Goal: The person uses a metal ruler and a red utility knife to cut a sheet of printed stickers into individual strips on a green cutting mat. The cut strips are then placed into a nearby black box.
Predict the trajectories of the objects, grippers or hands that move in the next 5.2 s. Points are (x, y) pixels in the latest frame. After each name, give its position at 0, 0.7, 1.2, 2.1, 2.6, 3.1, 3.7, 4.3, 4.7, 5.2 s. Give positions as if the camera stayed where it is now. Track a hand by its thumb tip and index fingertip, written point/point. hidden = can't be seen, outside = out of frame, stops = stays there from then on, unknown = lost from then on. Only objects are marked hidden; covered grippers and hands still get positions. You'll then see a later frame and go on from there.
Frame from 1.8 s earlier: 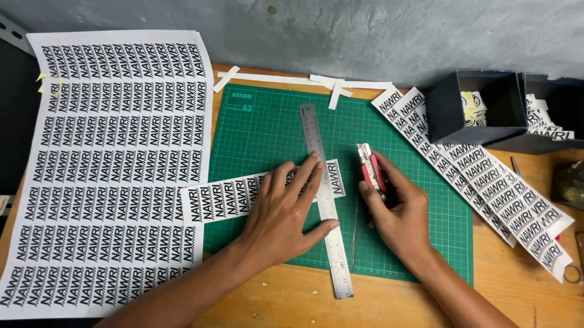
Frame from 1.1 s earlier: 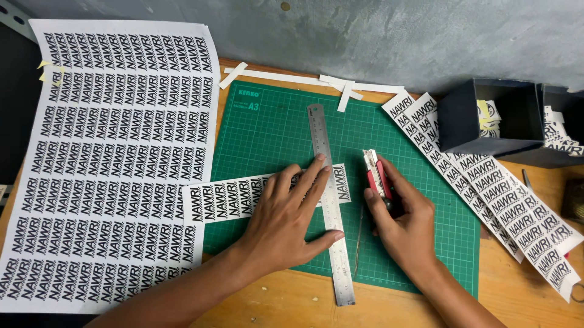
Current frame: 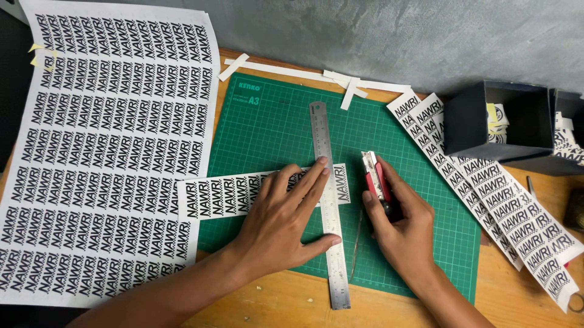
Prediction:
red utility knife: (377, 180) (377, 181) (377, 181) (377, 180) (366, 190) (347, 183) (342, 190) (350, 230) (369, 205) (339, 190)
left hand: (340, 238)/(329, 170) (341, 240)/(329, 171) (340, 240)/(329, 171) (341, 234)/(329, 176) (340, 235)/(330, 183) (332, 239)/(323, 193) (333, 238)/(322, 200) (335, 237)/(327, 195) (337, 238)/(325, 197) (331, 239)/(321, 199)
right hand: (368, 195)/(378, 160) (368, 194)/(378, 160) (368, 194)/(377, 160) (367, 193)/(377, 160) (362, 207)/(368, 168) (347, 204)/(348, 169) (350, 208)/(345, 172) (352, 250)/(351, 207) (366, 225)/(370, 181) (349, 208)/(341, 172)

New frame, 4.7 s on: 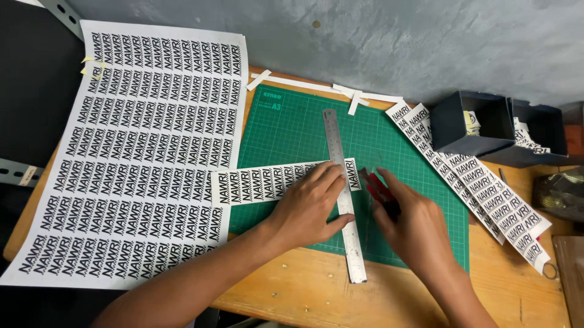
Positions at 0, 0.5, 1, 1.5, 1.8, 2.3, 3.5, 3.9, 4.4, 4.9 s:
red utility knife: (380, 190) (352, 180) (386, 190) (382, 190) (396, 185) (474, 167) (478, 165) (373, 184) stops
single NAWRI sticker: (352, 174) (352, 174) (352, 174) (359, 169) (371, 159) (479, 125) hidden hidden hidden hidden
left hand: (355, 217)/(344, 182) (348, 220)/(339, 186) (354, 216)/(350, 176) (360, 215)/(362, 172) (363, 226)/(373, 163) (430, 188)/(475, 130) (442, 158)/(476, 115) (352, 214)/(348, 172) (351, 219)/(339, 171) (345, 222)/(334, 172)
right hand: (378, 207)/(379, 170) (362, 194)/(353, 165) (387, 205)/(376, 173) (384, 203)/(364, 168) (396, 199)/(377, 163) (473, 180)/(475, 140) (472, 180)/(490, 143) (370, 201)/(373, 167) (370, 198)/(372, 168) (370, 196)/(373, 165)

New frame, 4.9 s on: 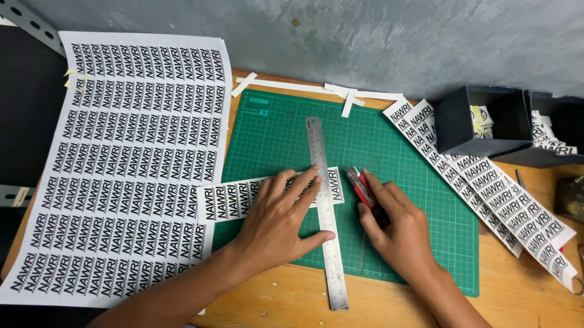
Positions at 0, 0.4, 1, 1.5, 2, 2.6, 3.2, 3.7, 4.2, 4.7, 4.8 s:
left hand: (333, 235)/(319, 181) (334, 235)/(319, 179) (336, 235)/(320, 178) (336, 236)/(322, 177) (337, 234)/(322, 178) (337, 234)/(322, 178) (337, 234)/(325, 187) stops

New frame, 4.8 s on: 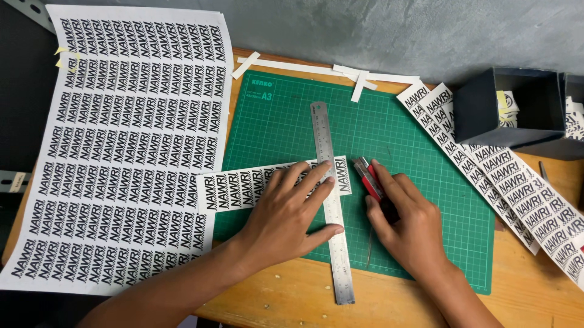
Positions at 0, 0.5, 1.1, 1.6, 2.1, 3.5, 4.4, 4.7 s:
red utility knife: (370, 182) (370, 183) (354, 188) (357, 186) (381, 173) stops
right hand: (370, 198)/(373, 161) (367, 200)/(372, 164) (363, 201)/(352, 169) (363, 203)/(359, 168) (376, 187)/(384, 156) stops

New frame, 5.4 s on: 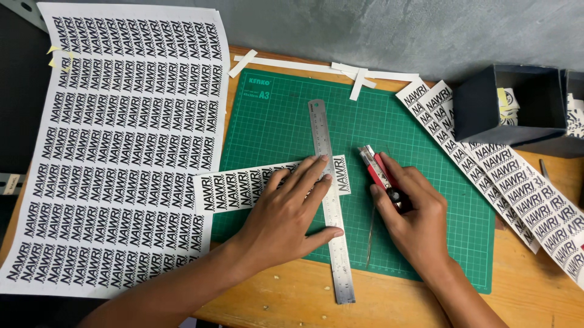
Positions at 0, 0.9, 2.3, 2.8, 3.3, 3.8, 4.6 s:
red utility knife: (379, 173) (377, 172) (377, 173) (378, 172) (395, 164) (351, 180) (343, 185)
printed NAWRI sticker strip: (270, 185) (268, 186) (262, 189) (266, 187) (268, 188) (264, 190) (259, 190)
right hand: (375, 187)/(380, 156) (373, 187)/(379, 154) (373, 186)/(376, 154) (376, 187)/(387, 151) (381, 187)/(397, 153) (351, 196)/(350, 158) (353, 205)/(344, 166)

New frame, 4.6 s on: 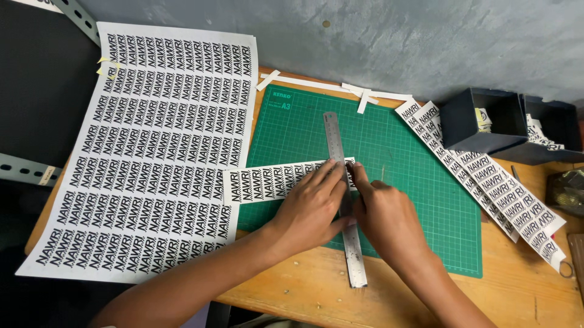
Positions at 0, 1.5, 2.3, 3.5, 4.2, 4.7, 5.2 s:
metal ruler: (345, 200) (350, 201) (364, 193) (354, 205) (362, 195) stops
red utility knife: (355, 184) (404, 211) (553, 166) (414, 190) (392, 169) stops
printed NAWRI sticker strip: (288, 181) (292, 182) (315, 175) (320, 186) (319, 178) (324, 173) (325, 173)
single NAWRI sticker: (351, 173) (390, 180) (556, 133) hidden hidden hidden hidden
left hand: (352, 224)/(342, 186) (359, 216)/(400, 179) (508, 173)/(540, 136) (368, 216)/(354, 163) (360, 202)/(355, 166) (367, 217)/(359, 163) (369, 215)/(360, 162)
right hand: (365, 201)/(356, 168) (414, 230)/(396, 191) (558, 180)/(560, 144) (411, 205)/(413, 173) (388, 183)/(393, 153) stops

